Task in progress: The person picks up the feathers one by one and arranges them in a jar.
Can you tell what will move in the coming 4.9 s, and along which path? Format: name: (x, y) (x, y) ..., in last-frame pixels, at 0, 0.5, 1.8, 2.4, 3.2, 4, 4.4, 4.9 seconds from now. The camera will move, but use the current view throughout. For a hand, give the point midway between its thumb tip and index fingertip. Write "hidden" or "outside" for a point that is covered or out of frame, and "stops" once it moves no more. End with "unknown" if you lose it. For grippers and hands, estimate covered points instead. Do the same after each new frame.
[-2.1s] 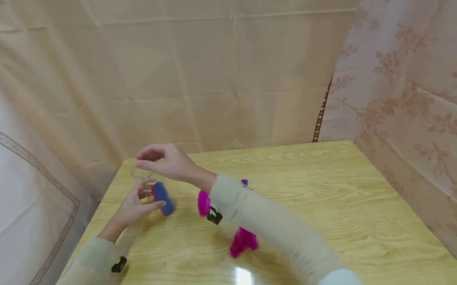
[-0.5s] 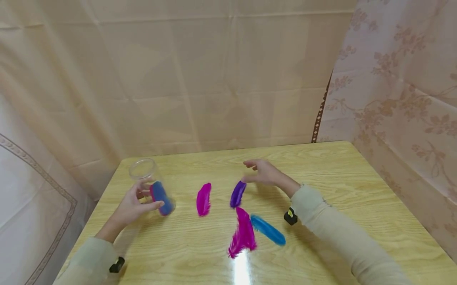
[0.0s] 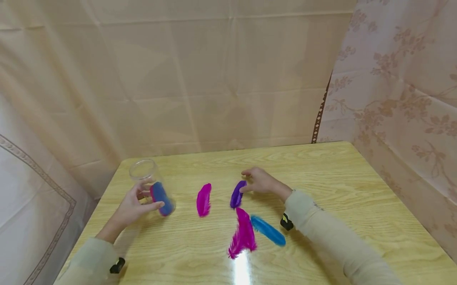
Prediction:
purple feather: (237, 195) (237, 195) (237, 197) (236, 198) (236, 198) (235, 193) (232, 190) (228, 184)
right hand: (241, 181) (241, 184) (242, 188) (242, 188) (242, 189) (240, 181) (238, 178) (232, 171)

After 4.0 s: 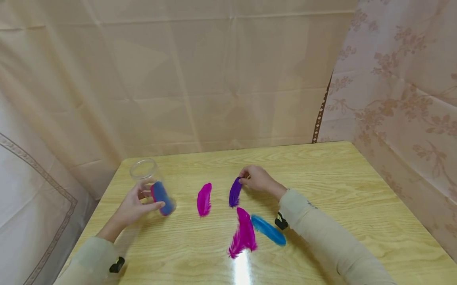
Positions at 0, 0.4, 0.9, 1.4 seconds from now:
purple feather: (235, 192) (232, 189) (228, 183) (221, 176)
right hand: (241, 180) (239, 178) (232, 171) (225, 164)

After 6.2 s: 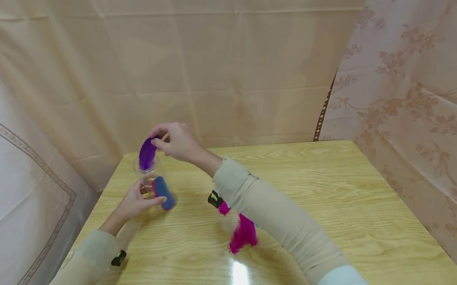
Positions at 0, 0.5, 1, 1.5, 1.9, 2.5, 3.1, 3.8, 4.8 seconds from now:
purple feather: (147, 154) (144, 164) (142, 165) (146, 171) (148, 175) (156, 191) stops
small magenta feather: (223, 207) (226, 198) stops
right hand: (151, 141) (145, 152) (140, 153) (142, 157) (140, 160) (140, 161) (141, 163) (140, 165) (255, 217)

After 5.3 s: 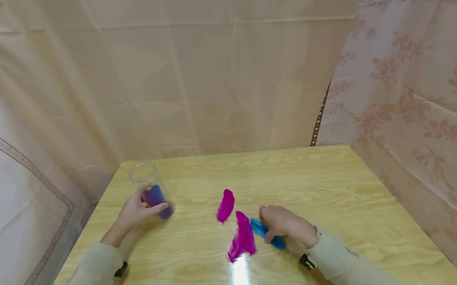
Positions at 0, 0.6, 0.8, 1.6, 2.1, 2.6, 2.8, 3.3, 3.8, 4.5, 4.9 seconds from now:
blue feather: (268, 234) (267, 235) (267, 234) (268, 235) (266, 235) (254, 222) (249, 210) (241, 195) (228, 184) (214, 178) (206, 179)
right hand: (265, 233) (266, 237) (266, 237) (265, 236) (265, 237) (255, 224) (248, 212) (239, 197) (227, 188) (212, 184) (205, 184)

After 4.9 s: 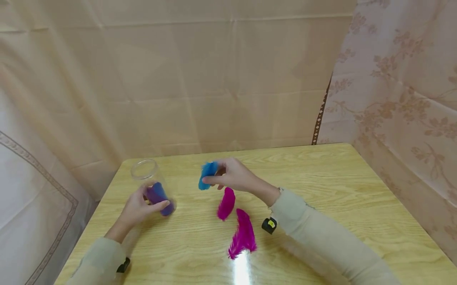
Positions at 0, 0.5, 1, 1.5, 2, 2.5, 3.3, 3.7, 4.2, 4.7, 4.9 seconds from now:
blue feather: (207, 176) (200, 171) (195, 169) (188, 168) (179, 168) (173, 169) (170, 167) (168, 166) (160, 165) (144, 157) (139, 158)
right hand: (206, 181) (199, 176) (194, 173) (188, 174) (179, 175) (174, 175) (173, 173) (171, 172) (163, 172) (147, 163) (141, 164)

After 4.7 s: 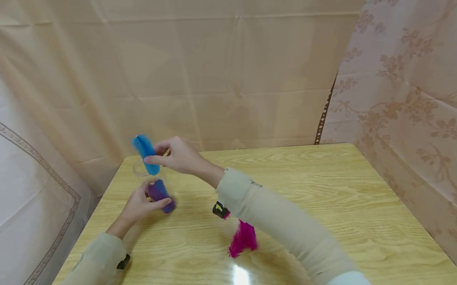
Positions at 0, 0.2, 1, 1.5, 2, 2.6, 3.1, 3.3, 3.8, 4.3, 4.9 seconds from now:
blue feather: (146, 154) (141, 156) (144, 150) (140, 150) (141, 155) (144, 157) (142, 160) (142, 161) (161, 194) stops
right hand: (149, 162) (143, 162) (146, 157) (142, 156) (143, 161) (146, 162) (144, 166) (144, 165) (143, 161) (144, 162) (190, 159)

